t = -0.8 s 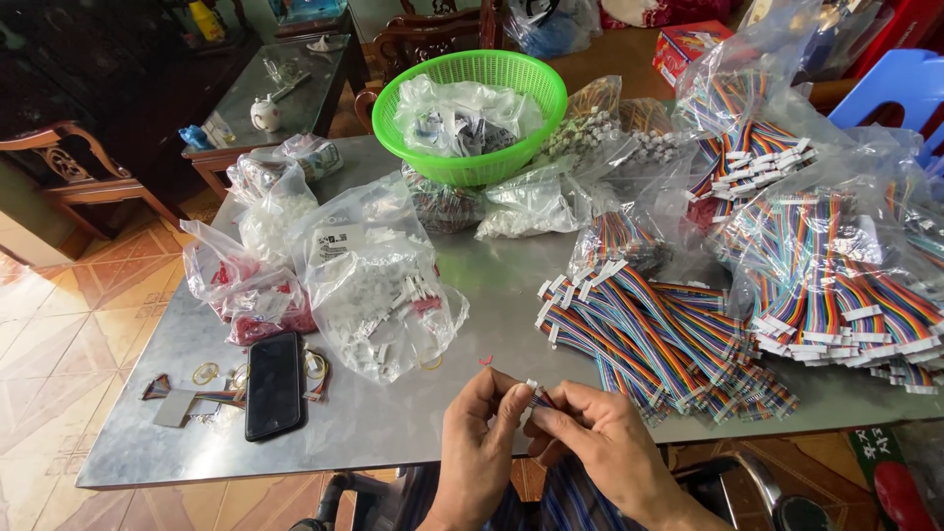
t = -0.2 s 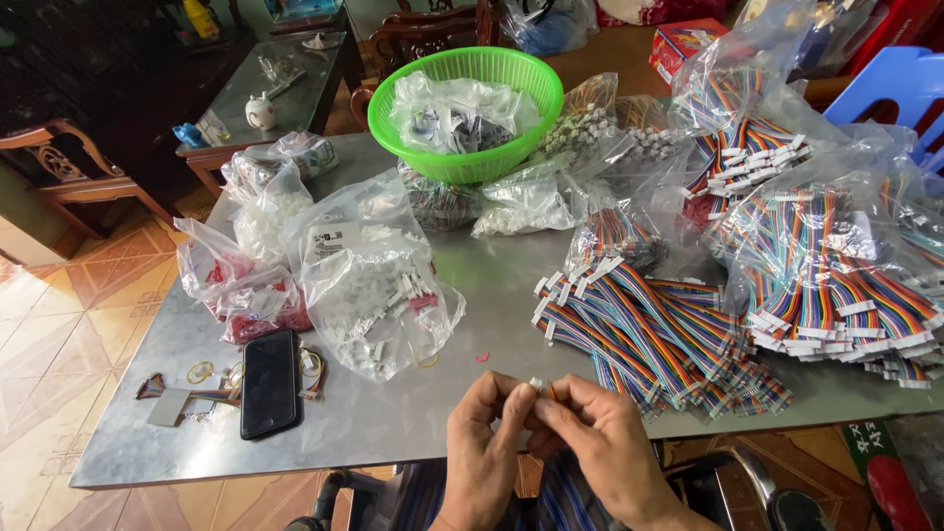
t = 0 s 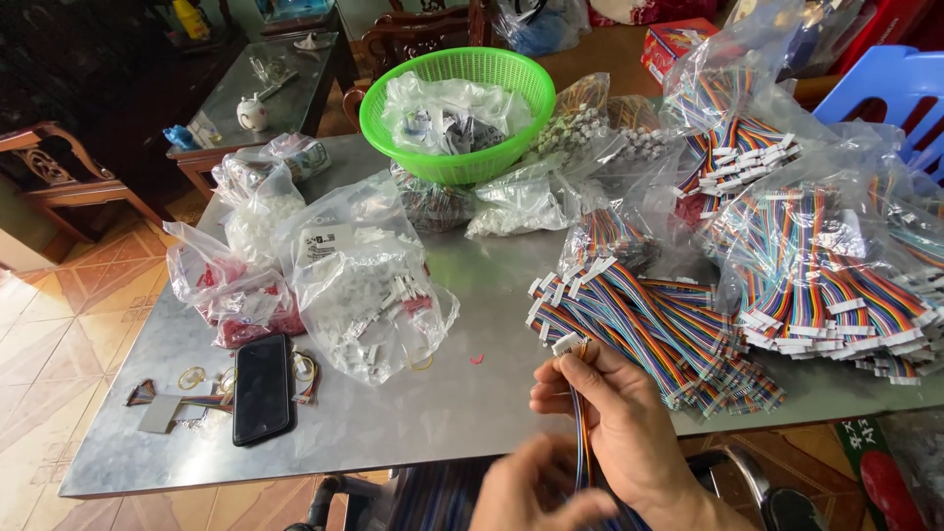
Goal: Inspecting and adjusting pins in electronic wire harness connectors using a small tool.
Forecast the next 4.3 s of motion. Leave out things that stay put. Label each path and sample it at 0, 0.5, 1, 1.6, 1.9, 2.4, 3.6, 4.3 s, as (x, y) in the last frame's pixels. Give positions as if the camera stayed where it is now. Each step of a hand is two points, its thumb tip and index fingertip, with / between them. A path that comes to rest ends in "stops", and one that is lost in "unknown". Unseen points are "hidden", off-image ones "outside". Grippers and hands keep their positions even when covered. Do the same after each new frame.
rainbow ribbon cable with white connectors: (580, 428) (531, 407) (558, 439) (568, 455) (579, 461) (578, 465) (557, 439) (543, 409)
left hand: (594, 480)/(579, 466) (555, 449)/(543, 466) unknown
right hand: (563, 363)/(560, 371) (538, 427)/(540, 437) (554, 382)/(554, 391) (535, 414)/(537, 427) (545, 404)/(547, 417) (547, 409)/(544, 422) (544, 412)/(550, 431) (535, 418)/(540, 432)

